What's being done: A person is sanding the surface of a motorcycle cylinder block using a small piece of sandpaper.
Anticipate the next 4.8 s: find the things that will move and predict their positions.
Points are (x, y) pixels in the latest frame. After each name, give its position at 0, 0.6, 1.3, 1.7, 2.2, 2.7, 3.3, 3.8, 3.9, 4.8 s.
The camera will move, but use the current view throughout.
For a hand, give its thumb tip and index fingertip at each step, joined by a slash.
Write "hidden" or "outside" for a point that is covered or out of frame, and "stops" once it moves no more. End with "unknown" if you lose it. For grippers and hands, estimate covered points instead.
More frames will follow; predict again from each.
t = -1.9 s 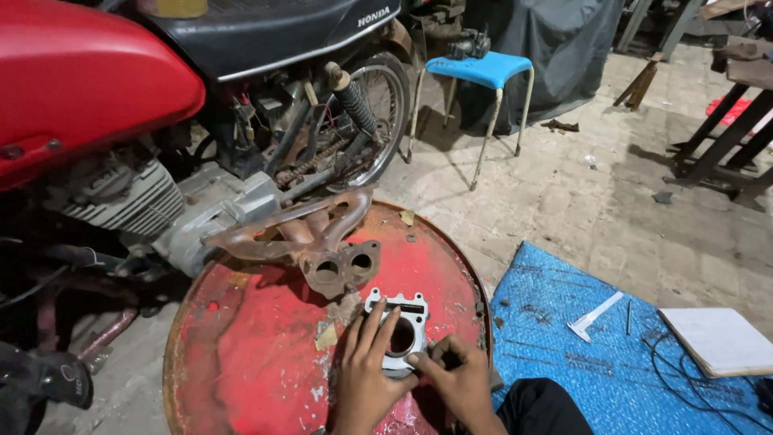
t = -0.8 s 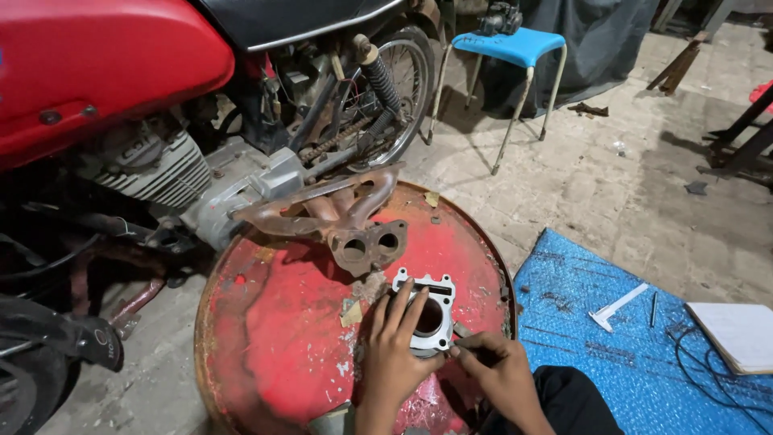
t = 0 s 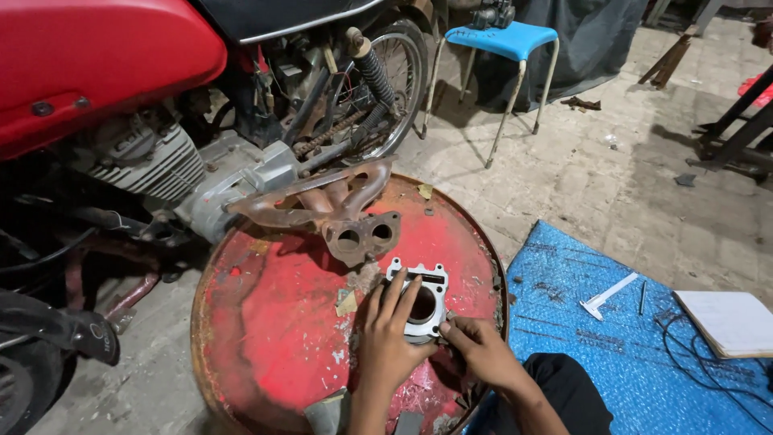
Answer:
right hand: (439, 323)/(454, 350) (436, 329)/(449, 351) (441, 323)/(447, 352) (439, 327)/(456, 351) (440, 332)/(450, 352) (442, 327)/(445, 353) (445, 334)/(441, 319) (439, 340)/(441, 327) (442, 344)/(441, 332) (444, 331)/(447, 349)

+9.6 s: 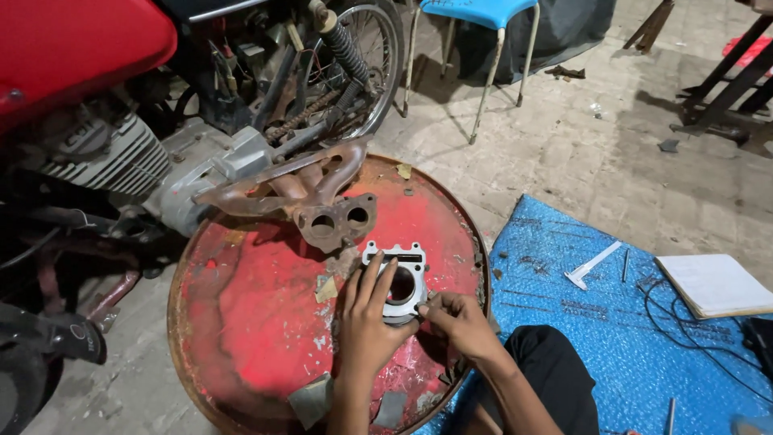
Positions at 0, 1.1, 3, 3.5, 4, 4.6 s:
right hand: (418, 305)/(435, 324) (418, 307)/(430, 321) (426, 300)/(430, 320) (425, 302)/(429, 321) (423, 296)/(427, 320) (431, 295)/(428, 318)

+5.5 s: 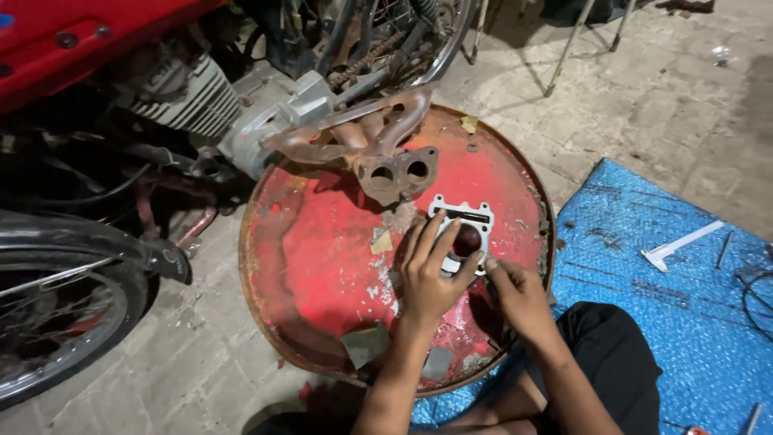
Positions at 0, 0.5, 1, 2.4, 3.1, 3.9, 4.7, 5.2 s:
small piece of grey sandpaper: (492, 260) (493, 265) (494, 266) (501, 272) (497, 265) stops
right hand: (489, 264)/(483, 292) (483, 272)/(484, 299) (487, 273)/(491, 299) (501, 281)/(496, 283) (485, 265)/(493, 296) (491, 262)/(490, 297) (483, 265)/(503, 295) (484, 264)/(501, 298)

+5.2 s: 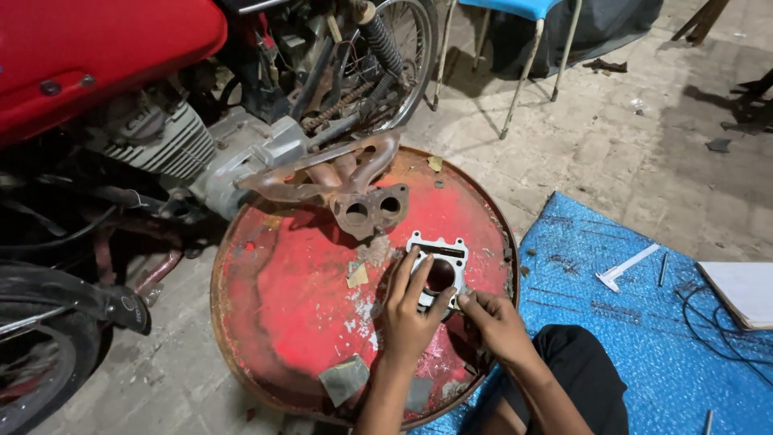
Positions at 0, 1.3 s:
left hand: (453, 290)/(432, 258) (457, 296)/(445, 278)
right hand: (456, 293)/(474, 325) (475, 316)/(473, 323)

